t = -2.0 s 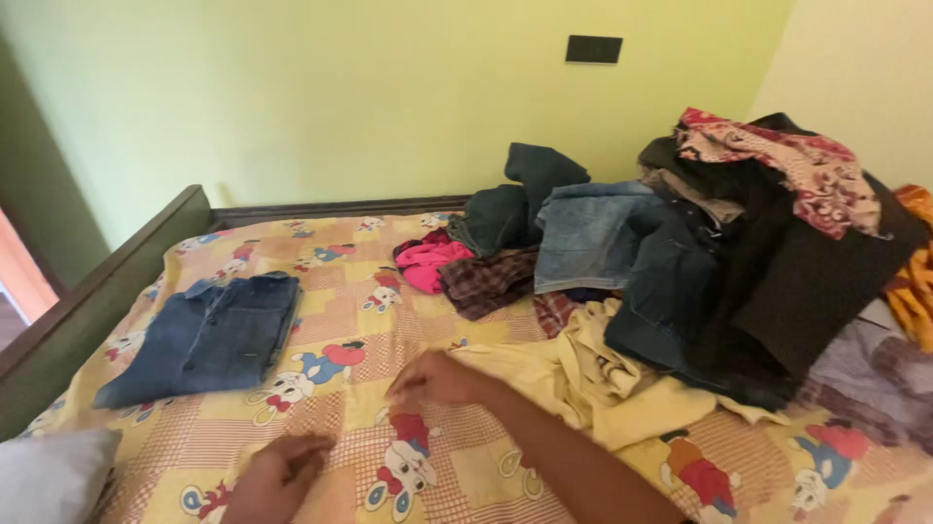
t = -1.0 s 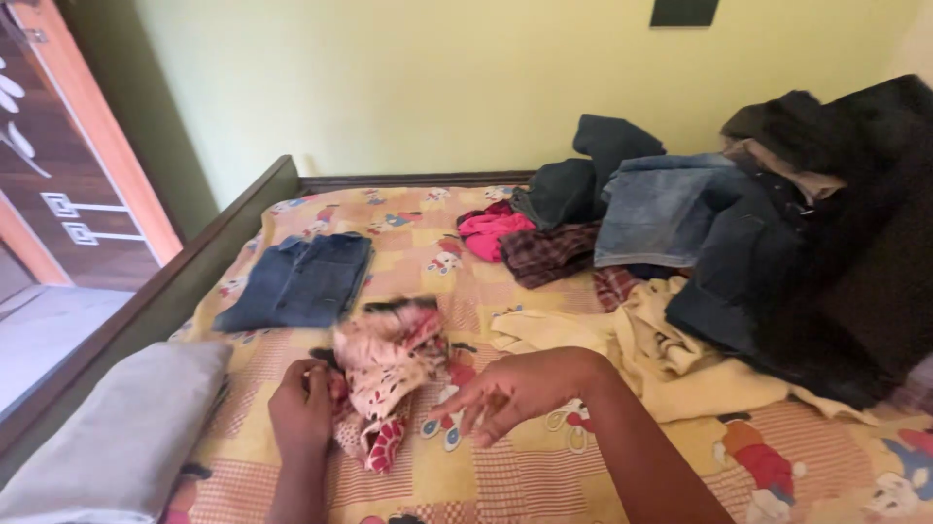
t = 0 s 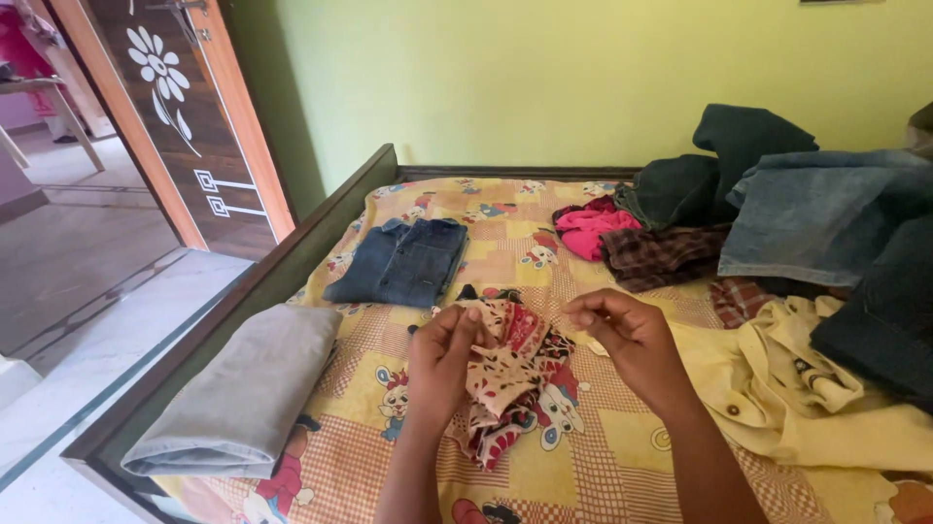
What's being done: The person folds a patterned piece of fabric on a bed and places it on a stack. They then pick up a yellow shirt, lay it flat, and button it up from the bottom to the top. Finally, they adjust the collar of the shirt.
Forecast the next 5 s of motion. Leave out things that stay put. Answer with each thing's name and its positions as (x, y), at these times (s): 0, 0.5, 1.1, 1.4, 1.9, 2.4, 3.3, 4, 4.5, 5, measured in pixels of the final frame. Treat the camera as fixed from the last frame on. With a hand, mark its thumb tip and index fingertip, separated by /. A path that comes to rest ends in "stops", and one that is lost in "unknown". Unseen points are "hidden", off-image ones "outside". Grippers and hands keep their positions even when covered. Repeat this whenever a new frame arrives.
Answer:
red and cream patterned fabric: (506, 371) (528, 369) (629, 440) (625, 445) (636, 459) (624, 405) (566, 350) (548, 163) (547, 253) (528, 207)
left hand: (475, 312)/(486, 338) (428, 358)/(417, 345) (529, 408)/(535, 392) (537, 415)/(529, 390) (522, 388)/(507, 369) (435, 292)/(444, 315) (364, 250)/(388, 221) (308, 131)/(320, 64) (393, 140)/(416, 148) (357, 244)/(372, 225)
right hand: (581, 316)/(571, 310) (634, 375)/(646, 369) (614, 382)/(596, 330) (656, 326)/(658, 325) (706, 386)/(681, 353) (727, 282)/(704, 274) (793, 192)/(776, 182) (914, 56)/(877, 44) (708, 132)/(703, 120) (731, 239)/(717, 212)

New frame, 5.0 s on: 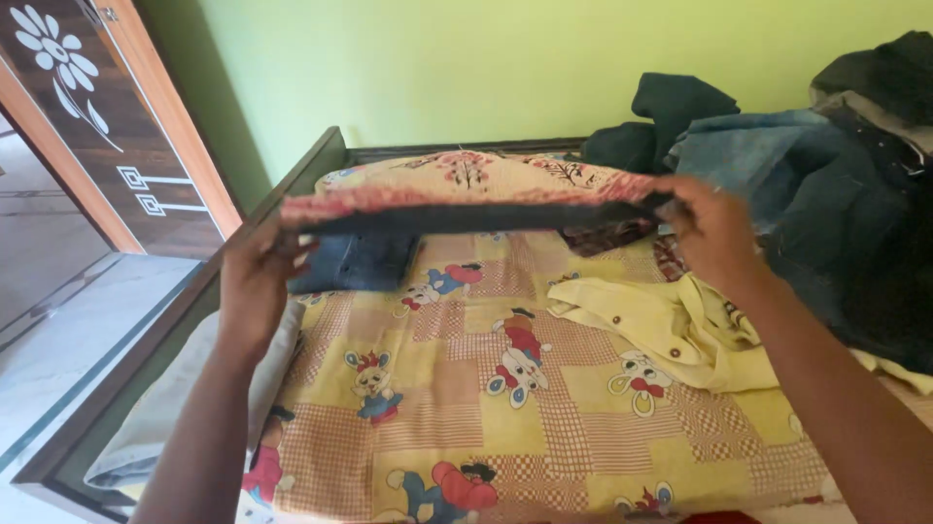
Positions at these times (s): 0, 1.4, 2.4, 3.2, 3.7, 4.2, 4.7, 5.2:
red and cream patterned fabric: (474, 192) (482, 314) (452, 278) (469, 292) (462, 293) (467, 296) (502, 287) (483, 337)
left hand: (291, 242)/(306, 220) (318, 262)/(318, 262) (458, 325)/(454, 312) (390, 369)/(365, 325) (327, 364)/(346, 340) (323, 358)/(327, 345) (183, 242)/(209, 250) (304, 273)/(293, 276)
right hand: (665, 211)/(650, 186) (608, 220)/(601, 213) (457, 305)/(451, 286) (610, 337)/(593, 295) (615, 288)/(605, 286) (637, 277)/(632, 275) (730, 175)/(723, 183) (596, 230)/(602, 231)

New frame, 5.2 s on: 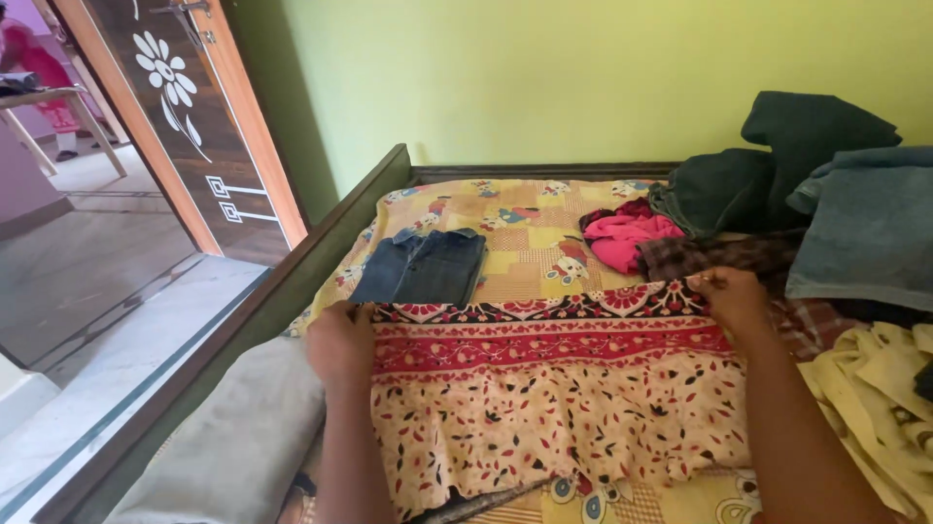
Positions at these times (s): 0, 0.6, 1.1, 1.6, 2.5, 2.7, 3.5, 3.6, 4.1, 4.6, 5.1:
red and cream patterned fabric: (551, 393) (537, 428) (542, 436) (547, 431) (595, 328) (604, 316) (545, 281) (542, 324) (554, 454) (552, 402) (545, 410)
left hand: (368, 307)/(357, 308) (513, 310)/(508, 316) (510, 303)/(508, 328) (523, 335)/(509, 308) (455, 293)/(448, 265) (415, 294)/(383, 222) (407, 315)/(422, 270) (416, 353)/(428, 332) (456, 512)/(451, 503) (473, 353)/(471, 349) (491, 352)/(489, 334)
right hand: (692, 278)/(698, 279) (530, 299)/(537, 296) (522, 327)/(521, 308) (541, 319)/(535, 315) (794, 221)/(783, 218) (821, 214)/(817, 214) (690, 248)/(686, 249) (682, 306)/(673, 305) (706, 487)/(696, 486) (627, 349)/(628, 341) (597, 361)/(590, 330)

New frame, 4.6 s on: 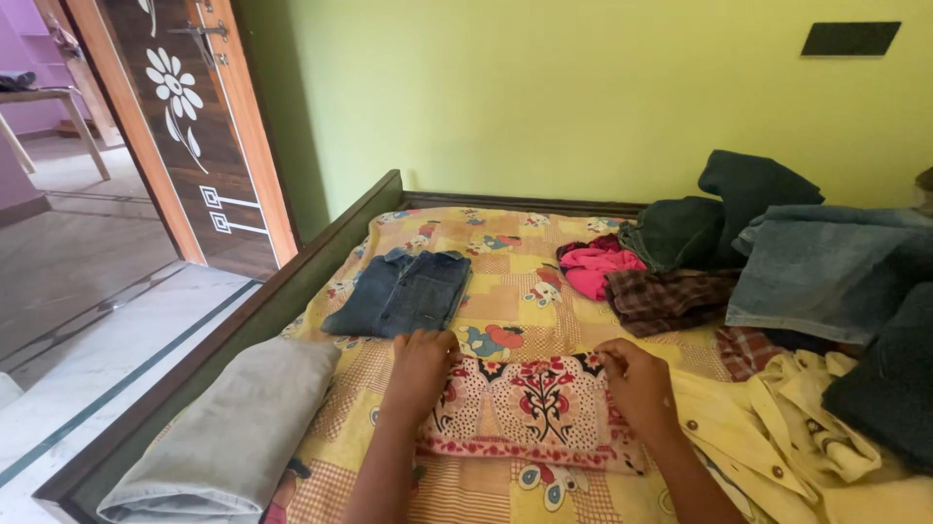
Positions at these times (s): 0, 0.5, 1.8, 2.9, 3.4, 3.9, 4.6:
red and cream patterned fabric: (528, 408) (521, 417) (544, 416) (610, 424) (583, 425) (596, 429) (351, 418)
left hand: (454, 357)/(452, 353) (472, 357)/(471, 339) (451, 394)/(431, 403) (597, 439)/(592, 401) (564, 422)/(540, 383) (576, 421)/(563, 381) (319, 420)/(352, 351)
right hand: (600, 359)/(602, 352) (572, 369)/(567, 339) (531, 363)/(526, 353) (632, 389)/(647, 352) (585, 396)/(603, 373) (616, 399)/(628, 405) (607, 391)/(597, 390)

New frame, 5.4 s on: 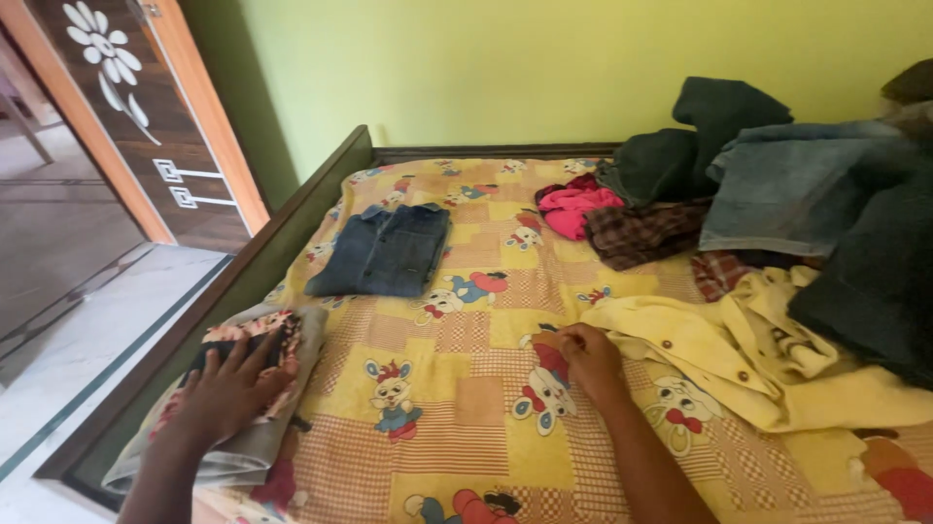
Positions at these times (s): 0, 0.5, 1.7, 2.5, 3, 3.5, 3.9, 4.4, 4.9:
red and cream patterned fabric: (248, 364) (194, 407) stops
yellow button-up shirt: (751, 346) (751, 346) (682, 338) (426, 384) (457, 386) (548, 428) (403, 374) (421, 381) (422, 277)
dark folded jeans: (872, 277) (872, 277) (872, 277) (872, 277) (771, 356) (808, 354) (902, 299) (812, 320) (812, 320)
left hand: (285, 382)/(273, 333) (566, 366)/(573, 355) (541, 357)/(519, 339) unknown
right hand: (566, 337)/(563, 334) (692, 322)/(715, 299) (604, 392)/(574, 357) (553, 378)/(558, 323) (631, 415)/(647, 316) (737, 347)/(740, 313) (908, 267)/(902, 231) outside/(498, 358) (604, 304)/(588, 270)

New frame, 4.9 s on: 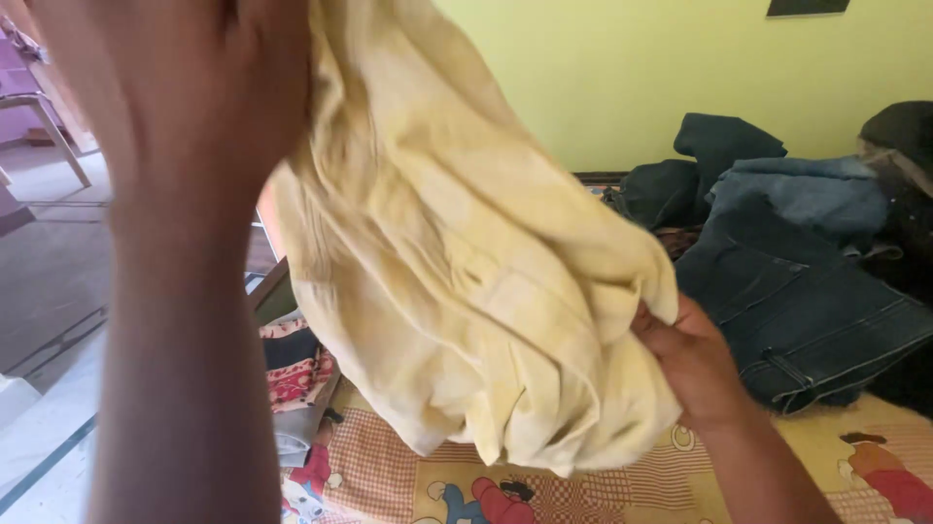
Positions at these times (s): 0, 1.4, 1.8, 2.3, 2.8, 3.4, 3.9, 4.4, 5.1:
yellow button-up shirt: (474, 277) (540, 316) (542, 332) (546, 348) (550, 358) (558, 354) (570, 355) stops
left hand: (369, 62)/outside (447, 390)/(437, 373) (386, 414)/(415, 400) (355, 394)/(363, 359) outside (569, 428)/(559, 420) (570, 409)/(571, 408) (570, 406)/(571, 402) (564, 397)/(565, 384)
right hand: (628, 312)/(613, 282) (591, 381)/(578, 369) (793, 426)/(775, 419) (655, 473)/(666, 440) (604, 374)/(599, 353) (575, 411)/(578, 414) (582, 413)/(585, 402) stops

